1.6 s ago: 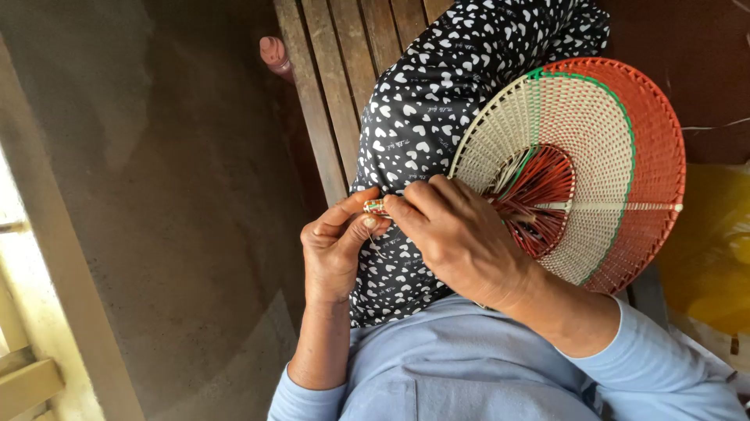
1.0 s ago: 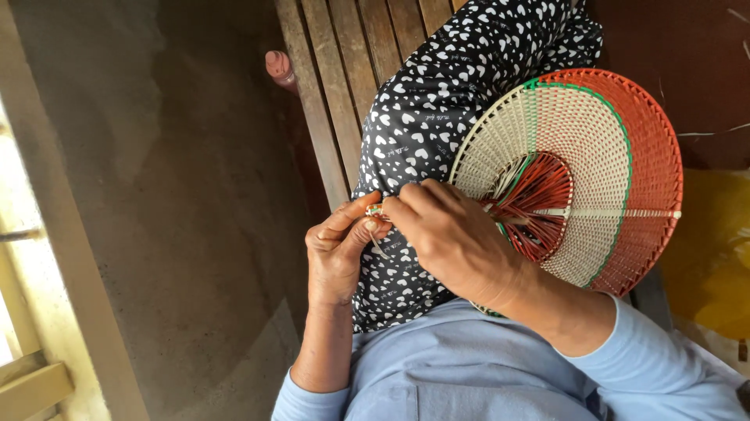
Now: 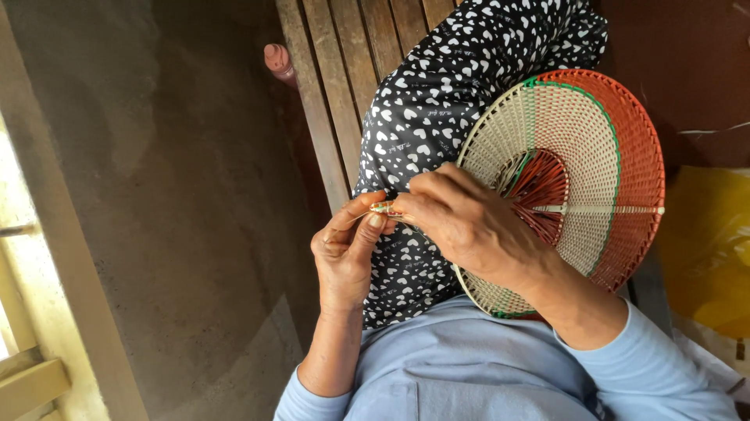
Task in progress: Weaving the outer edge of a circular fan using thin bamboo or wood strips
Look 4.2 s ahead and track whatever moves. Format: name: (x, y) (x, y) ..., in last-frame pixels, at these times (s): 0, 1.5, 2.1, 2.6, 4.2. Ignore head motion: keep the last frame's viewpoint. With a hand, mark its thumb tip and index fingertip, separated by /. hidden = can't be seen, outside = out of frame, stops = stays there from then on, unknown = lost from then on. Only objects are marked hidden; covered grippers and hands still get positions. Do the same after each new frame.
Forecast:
left hand: (378, 216)/(375, 197) (367, 204)/(363, 212) (370, 198)/(366, 204) (370, 198)/(363, 207) (379, 195)/(369, 207)
right hand: (406, 211)/(393, 208) (407, 208)/(405, 205) (400, 206)/(404, 206) (401, 202)/(406, 208) (409, 204)/(416, 197)

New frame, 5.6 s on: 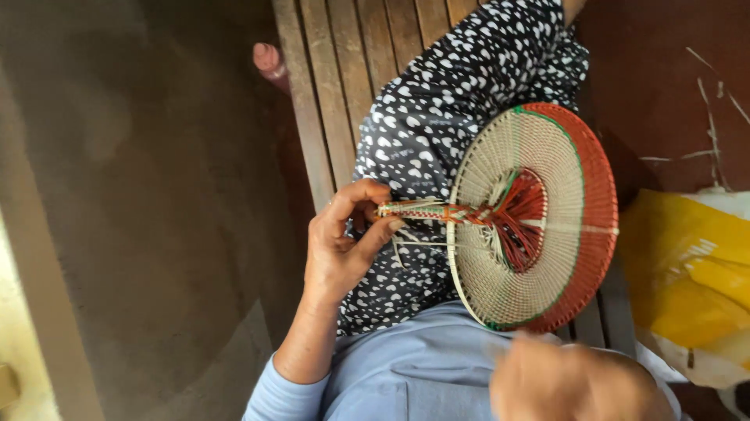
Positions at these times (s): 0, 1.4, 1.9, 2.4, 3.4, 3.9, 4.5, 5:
left hand: (401, 221)/(388, 194) (438, 254)/(428, 196) (433, 239)/(422, 215) (388, 211)/(392, 200) (380, 203)/(387, 188) (389, 205)/(390, 190) (392, 202)/(393, 192) (391, 213)/(390, 188)
right hand: (514, 333)/(534, 325) (461, 257)/(452, 247) (459, 243)/(446, 230) (453, 219)/(446, 217) (430, 214)/(418, 204) (429, 214)/(409, 201) (418, 209)/(408, 201) (417, 208)/(408, 200)

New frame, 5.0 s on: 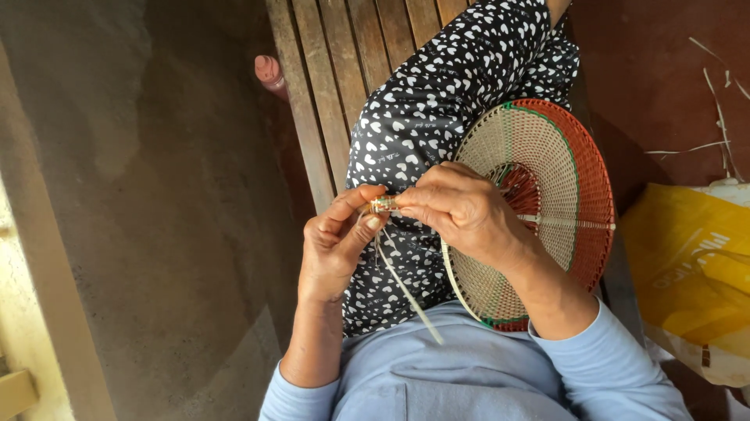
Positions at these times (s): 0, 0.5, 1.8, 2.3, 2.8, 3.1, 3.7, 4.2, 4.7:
left hand: (379, 214)/(378, 190) (384, 216)/(374, 192) (391, 220)/(382, 195) (375, 221)/(376, 214) (384, 231)/(377, 230) (391, 238)/(381, 233) (389, 233)/(382, 230) (369, 232)/(365, 233) (371, 236)/(362, 238)
right hand: (403, 207)/(393, 200) (402, 211)/(393, 206) (398, 219)/(397, 217) (395, 221)/(395, 218) (397, 223)/(386, 210) (393, 229)/(378, 218) (391, 225)/(377, 218) (391, 233)/(387, 214) (400, 225)/(401, 227)

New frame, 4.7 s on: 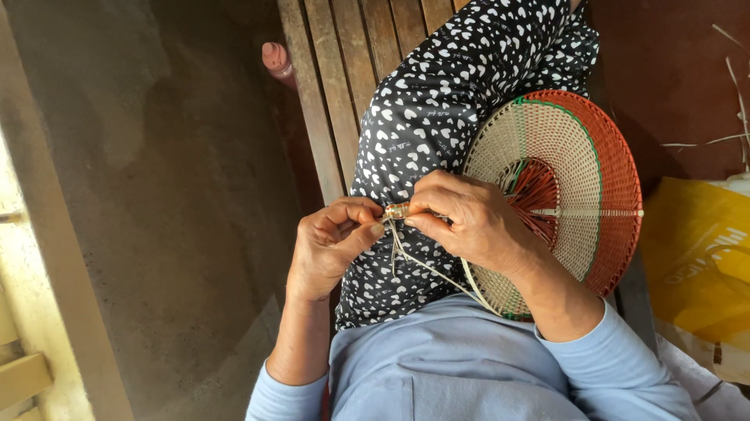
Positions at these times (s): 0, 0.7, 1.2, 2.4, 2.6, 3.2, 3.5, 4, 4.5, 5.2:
round woven red and cream fan: (547, 208) (550, 206) (553, 205) (558, 203) stops
left hand: (382, 226)/(372, 228) (383, 225)/(373, 229) (386, 226)/(375, 230) (380, 229)/(379, 226) (379, 228)/(376, 225) (382, 222)/(378, 221) (386, 222)/(381, 220) (389, 219)/(381, 219) (394, 214)/(384, 216) (399, 216)/(389, 214)

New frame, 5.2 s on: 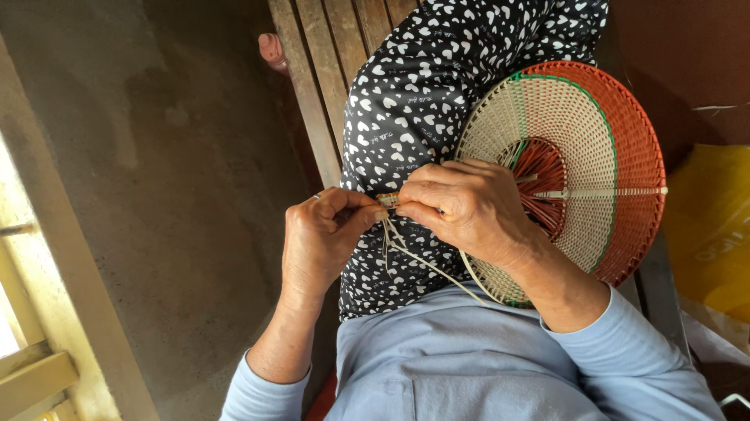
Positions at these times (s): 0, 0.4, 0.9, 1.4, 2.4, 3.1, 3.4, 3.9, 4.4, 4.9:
round woven red and cream fan: (553, 189) (556, 190) (550, 192) (543, 193) (526, 197) (510, 206) (519, 200) (531, 198) (536, 195) (542, 192)
thin brown pick tool: hidden hidden hidden (403, 236) (414, 230) (394, 257) (422, 215) (433, 227) hidden hidden
left hand: (384, 209)/(374, 208) (390, 208)/(374, 205) (397, 214)/(384, 190) (397, 214)/(383, 193) (389, 217)/(376, 199) (387, 217)/(374, 197) (385, 216)/(373, 196) (386, 210)/(375, 200) (369, 202)/(372, 198) (368, 198)/(376, 191)
right hand: (398, 202)/(398, 202) (403, 201)/(396, 195) (393, 211)/(388, 203) (400, 209)/(397, 209) (407, 206)/(403, 212) (385, 214)/(384, 223) (411, 202)/(417, 209) (412, 227)/(411, 228) (411, 201)/(406, 187) (410, 200)/(391, 193)

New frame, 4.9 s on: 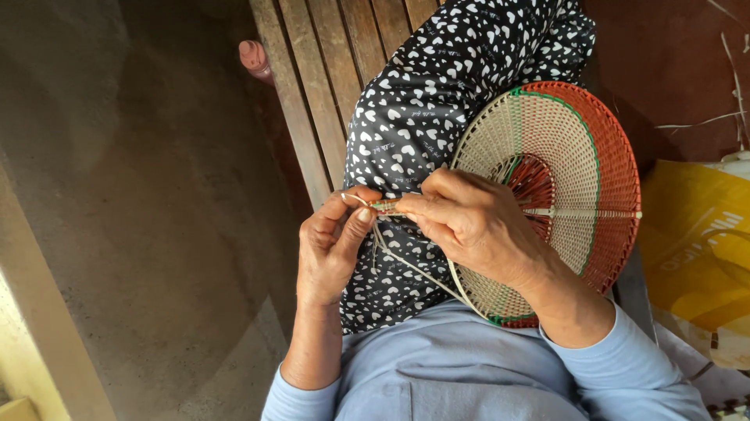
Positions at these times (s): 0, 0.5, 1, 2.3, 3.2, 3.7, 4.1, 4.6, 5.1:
round woven red and cream fan: (541, 207) (545, 208) (546, 209) (552, 210) (557, 206) stops
left hand: (369, 208)/(377, 201) (371, 206)/(379, 197) (371, 207)/(377, 198) (380, 226)/(373, 226) (373, 220)/(367, 225) (373, 218)/(369, 222) (374, 220)/(370, 221) (374, 217)/(373, 216) (378, 216)/(375, 211)
right hand: (412, 210)/(394, 203) (416, 211)/(388, 196) (400, 210)/(388, 206) (394, 222)/(387, 218) (400, 208)/(401, 214) (402, 203)/(408, 215) (405, 204)/(411, 213) (403, 208)/(403, 208) (403, 210)/(402, 211)

